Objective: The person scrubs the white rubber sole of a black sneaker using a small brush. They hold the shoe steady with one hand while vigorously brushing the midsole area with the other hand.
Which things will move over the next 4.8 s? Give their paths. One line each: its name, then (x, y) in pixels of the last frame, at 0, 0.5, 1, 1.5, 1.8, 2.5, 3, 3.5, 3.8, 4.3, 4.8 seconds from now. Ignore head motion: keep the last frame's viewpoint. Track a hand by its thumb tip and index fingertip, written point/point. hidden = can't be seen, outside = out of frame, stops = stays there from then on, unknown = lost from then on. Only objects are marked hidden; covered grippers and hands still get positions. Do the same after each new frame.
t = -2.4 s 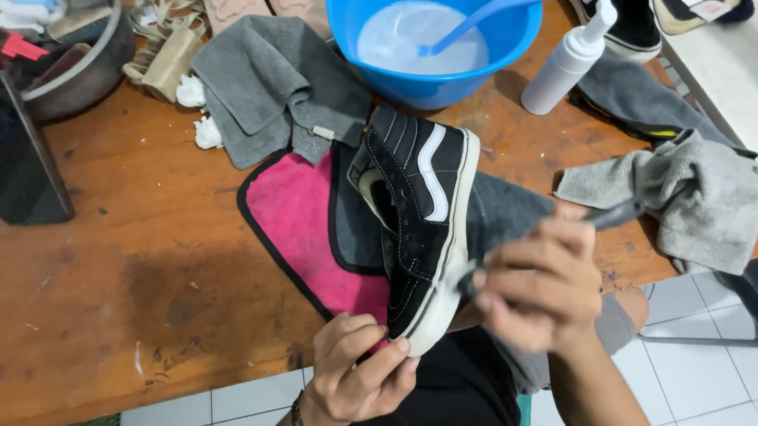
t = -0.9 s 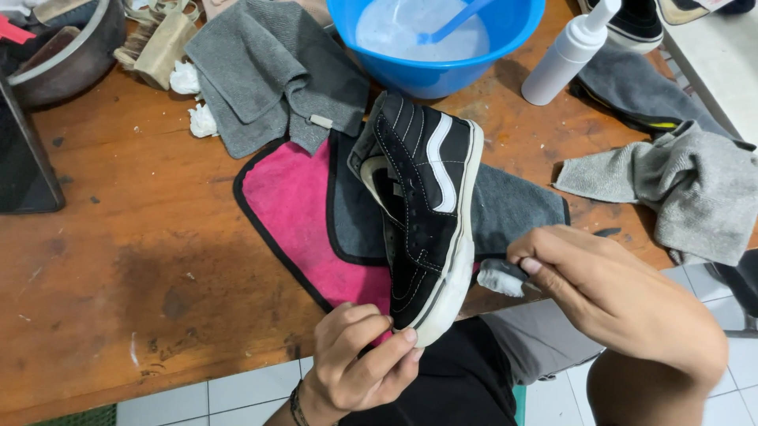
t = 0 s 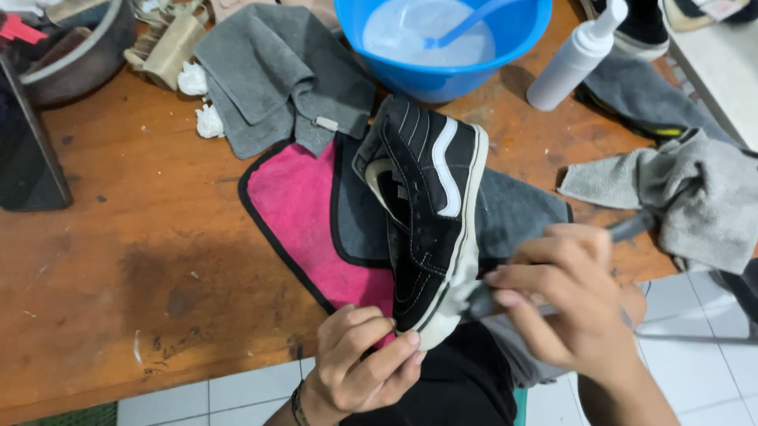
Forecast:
small dark-handled brush: (554, 263) (546, 230) (539, 194) (539, 200) (538, 215) (547, 206) (539, 251) (553, 224) (555, 221) (566, 220) (564, 214)
right hand: (504, 292)/(494, 280) (505, 253)/(524, 254) (487, 220)/(504, 200) (499, 195)/(520, 217) (496, 219)/(514, 240) (506, 205)/(521, 227) (490, 263)/(498, 274) (507, 223)/(528, 246) (501, 225)/(520, 246) stops

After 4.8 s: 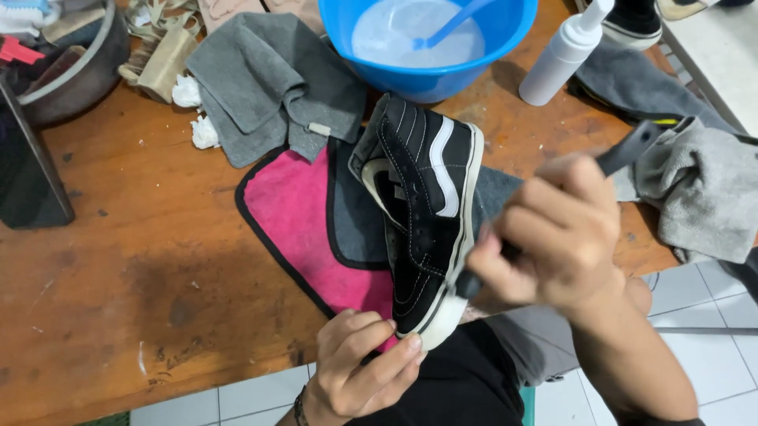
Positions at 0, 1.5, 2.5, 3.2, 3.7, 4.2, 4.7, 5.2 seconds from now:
small dark-handled brush: (552, 209) (543, 215) (549, 244) (552, 233) (554, 238) (556, 245) (555, 240) (550, 226)
right hand: (490, 224)/(515, 245) (500, 217)/(515, 236) (483, 248)/(509, 273) (487, 238)/(515, 266) (478, 249)/(513, 279) (486, 246)/(516, 274) (490, 241)/(518, 265) (493, 223)/(521, 256)

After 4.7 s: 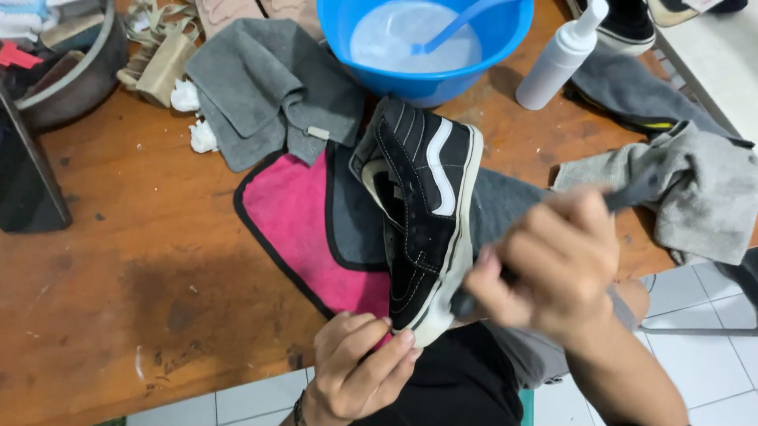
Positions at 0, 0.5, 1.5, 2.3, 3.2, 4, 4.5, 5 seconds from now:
small dark-handled brush: (554, 243) (549, 228) (538, 234) (542, 226) (536, 238) (544, 231) (545, 230) (557, 215)
left hand: (413, 345)/(407, 333) (412, 344)/(406, 332) (413, 342)/(406, 329) (414, 343)/(408, 330) (413, 341)/(406, 330) (416, 344)/(412, 331) (416, 332)/(415, 331) (414, 329)/(420, 330)
right hand: (489, 243)/(518, 268) (493, 226)/(520, 258) (490, 226)/(516, 255) (480, 254)/(496, 243) (475, 236)/(518, 270) (513, 232)/(519, 245) (508, 237)/(535, 261) (517, 221)/(543, 253)

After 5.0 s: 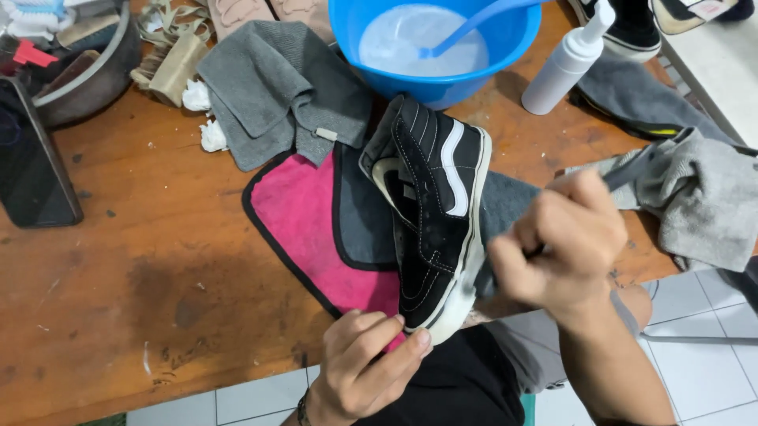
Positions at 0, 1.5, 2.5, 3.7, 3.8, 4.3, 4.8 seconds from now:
small dark-handled brush: (559, 219) (550, 222) (533, 206) (520, 191) (530, 203) (528, 181) (529, 192)
right hand: (520, 225)/(546, 256) (526, 223)/(548, 244) (504, 219)/(526, 229) (491, 202)/(513, 219) (493, 214)/(520, 233) (500, 192)/(520, 205) (502, 201)/(523, 213)

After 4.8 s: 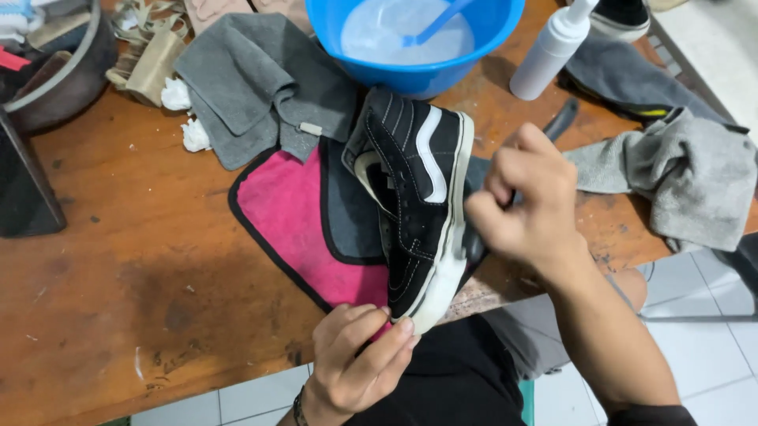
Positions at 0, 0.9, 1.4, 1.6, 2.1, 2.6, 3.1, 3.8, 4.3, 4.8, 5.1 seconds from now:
small dark-handled brush: (519, 182) (513, 171) (517, 200) (527, 192) (508, 230) (541, 187) (529, 212) (528, 209) (526, 181) (517, 231) (499, 247)
left hand: (410, 333)/(407, 323) (410, 334)/(403, 321) (406, 330)/(397, 318) (412, 332)/(405, 319) (418, 328)/(408, 319) (413, 331)/(404, 319) (410, 331)/(400, 316) (408, 333)/(398, 316) (411, 331)/(399, 314) (412, 334)/(378, 316) (413, 336)/(383, 321)
right hand: (492, 192)/(513, 204) (486, 182)/(509, 195) (472, 209)/(500, 237) (497, 204)/(521, 227) (455, 230)/(486, 270) (500, 193)/(524, 217) (486, 218)/(514, 248) (486, 213)/(516, 239) (496, 192)/(519, 212) (473, 238)/(500, 270) (444, 258)/(482, 286)

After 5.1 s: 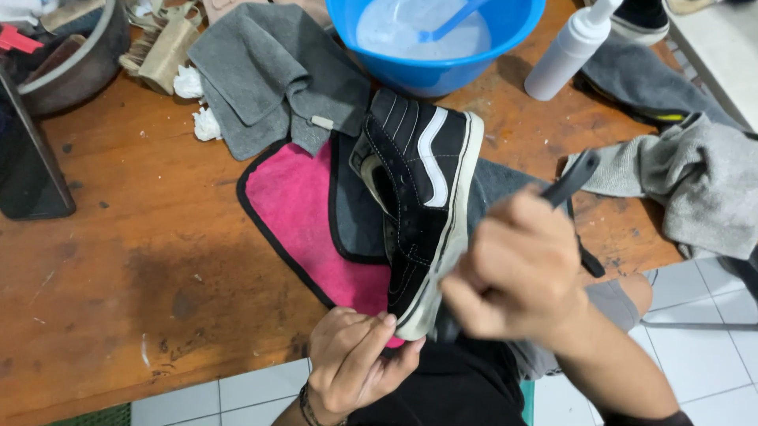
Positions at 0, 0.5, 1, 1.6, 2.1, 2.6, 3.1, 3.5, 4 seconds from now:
small dark-handled brush: (515, 246) (536, 242) (551, 223) (564, 245) (538, 257) (541, 260) (547, 247) (551, 212) (550, 215)
left hand: (420, 333)/(391, 317) (422, 344)/(391, 325) (429, 340)/(399, 323) stops
right hand: (458, 256)/(496, 285) (473, 245)/(503, 277) (488, 222)/(521, 262) (480, 237)/(524, 289) (480, 256)/(509, 297) (483, 252)/(514, 294) (469, 243)/(518, 290) (493, 212)/(522, 251) (499, 216)/(530, 254)

